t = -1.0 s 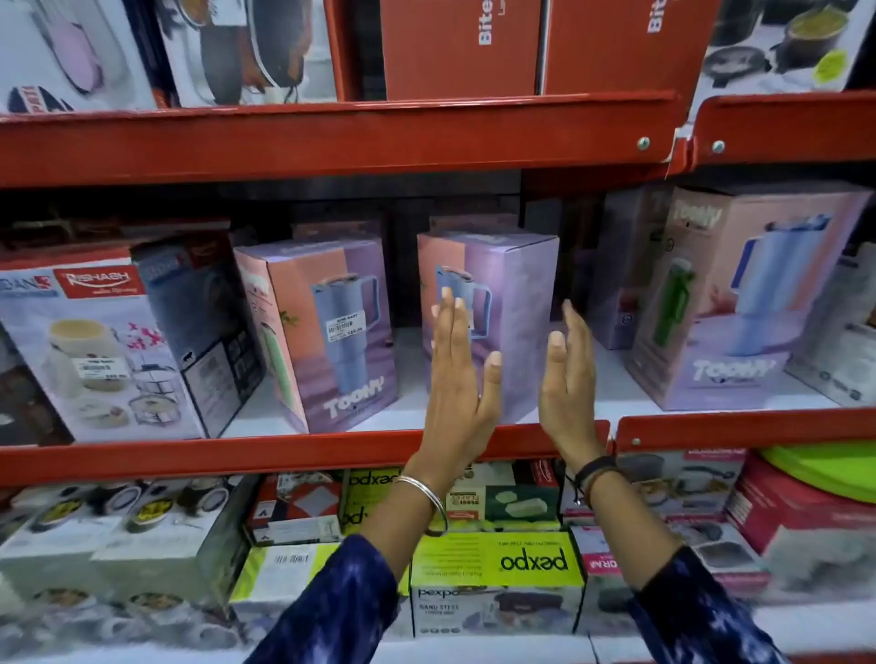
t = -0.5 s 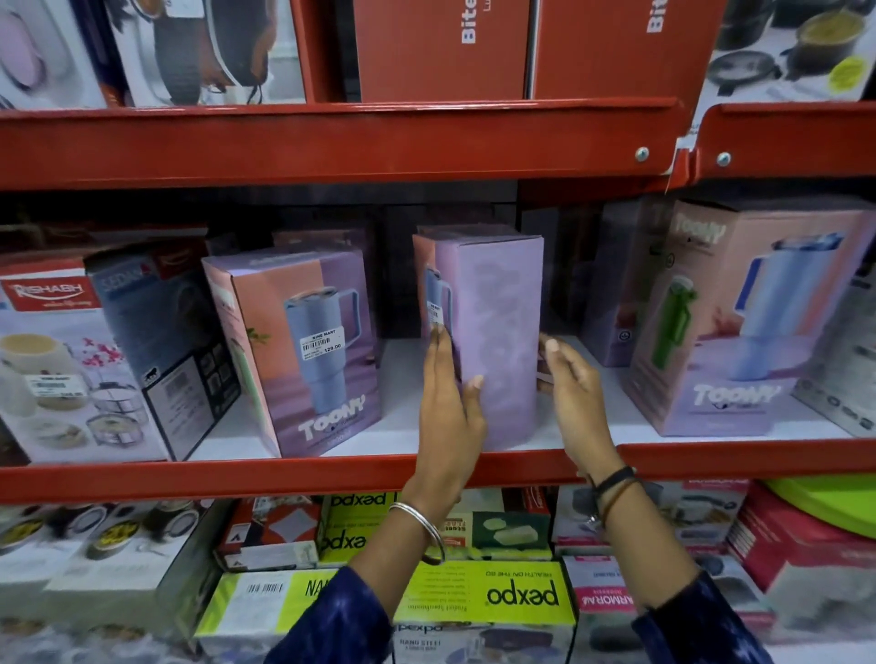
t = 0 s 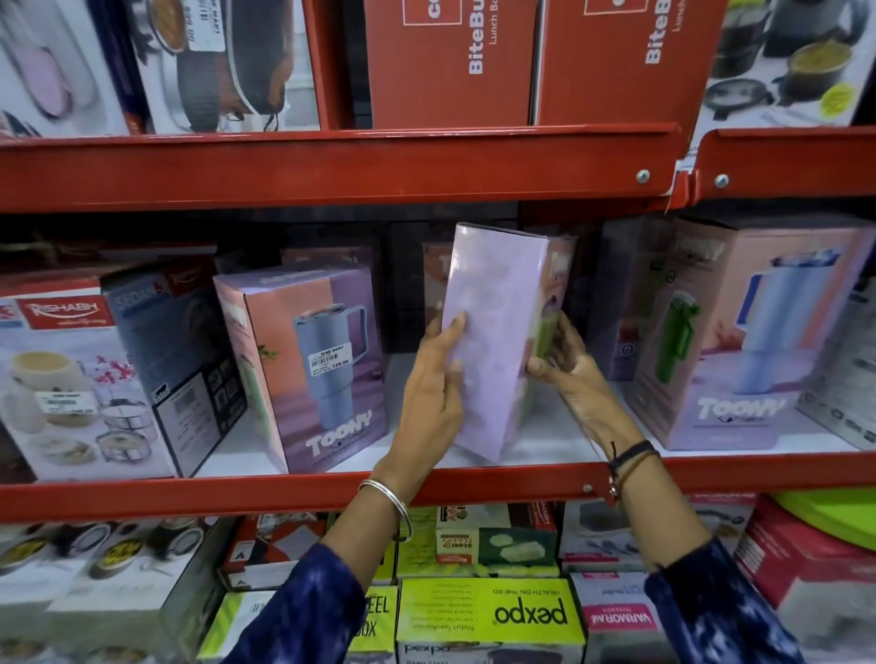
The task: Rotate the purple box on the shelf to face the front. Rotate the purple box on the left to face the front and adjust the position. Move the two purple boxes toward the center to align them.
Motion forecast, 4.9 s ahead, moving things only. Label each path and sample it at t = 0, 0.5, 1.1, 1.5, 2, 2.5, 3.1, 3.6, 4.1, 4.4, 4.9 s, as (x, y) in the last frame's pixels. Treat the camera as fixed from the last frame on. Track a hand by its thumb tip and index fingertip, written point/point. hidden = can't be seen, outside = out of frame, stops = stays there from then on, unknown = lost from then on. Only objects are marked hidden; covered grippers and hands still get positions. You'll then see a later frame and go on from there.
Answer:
purple Toony tumbler box: (501, 340) (491, 342) (482, 352) stops
purple Toony tumbler box: (307, 366) (307, 366) (307, 366) (307, 366) (305, 361) (318, 346) (304, 343) (316, 356) (301, 368) (292, 377) (294, 378)
left hand: (462, 360)/(465, 313) (442, 361)/(429, 315) (418, 386)/(409, 334) (258, 388)/(245, 342) (245, 372)/(260, 354) (198, 350)/(266, 335) (178, 341)/(243, 322) (209, 364)/(245, 337) (186, 400)/(237, 356) (173, 427)/(224, 373) (289, 444)/(303, 376)
right hand: (519, 366)/(542, 312) (524, 364)/(543, 332) (504, 380)/(523, 359) (332, 404)/(353, 363) (272, 429)/(315, 375) (262, 397)/(378, 335) (324, 384)/(364, 332) (346, 388)/(375, 354) (379, 387)/(373, 383) (386, 404)/(371, 399) (469, 403)/(445, 385)

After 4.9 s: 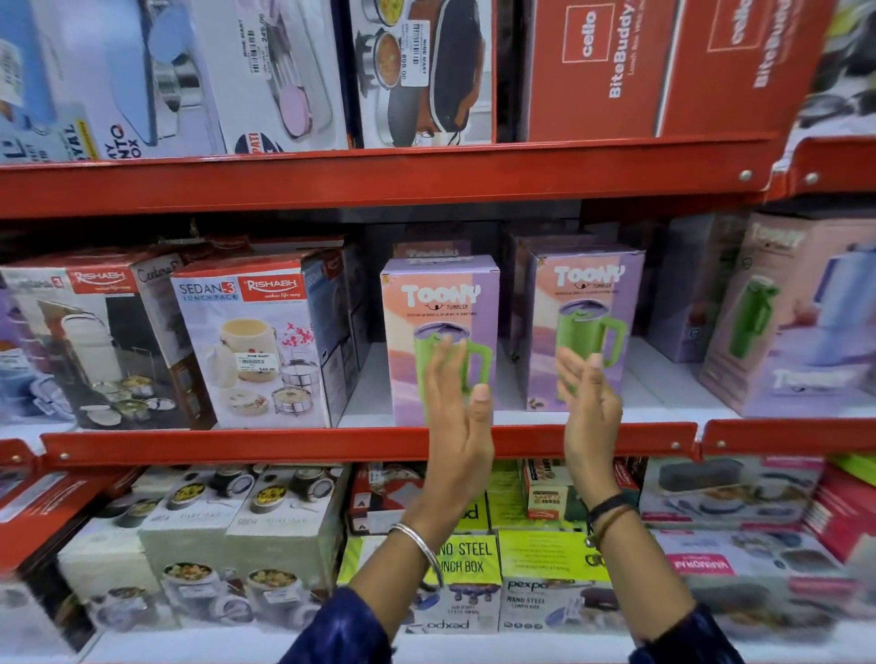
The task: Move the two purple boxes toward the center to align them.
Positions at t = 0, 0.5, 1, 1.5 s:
purple Toony tumbler box: (582, 329) (582, 329) (587, 337) (597, 340)
left hand: (485, 379)/(468, 335) (537, 340)/(526, 317) (564, 345)/(538, 325) (570, 359)/(545, 333)
right hand: (596, 360)/(562, 350) (661, 332)/(637, 327) (679, 343)/(637, 340) (691, 353)/(644, 349)

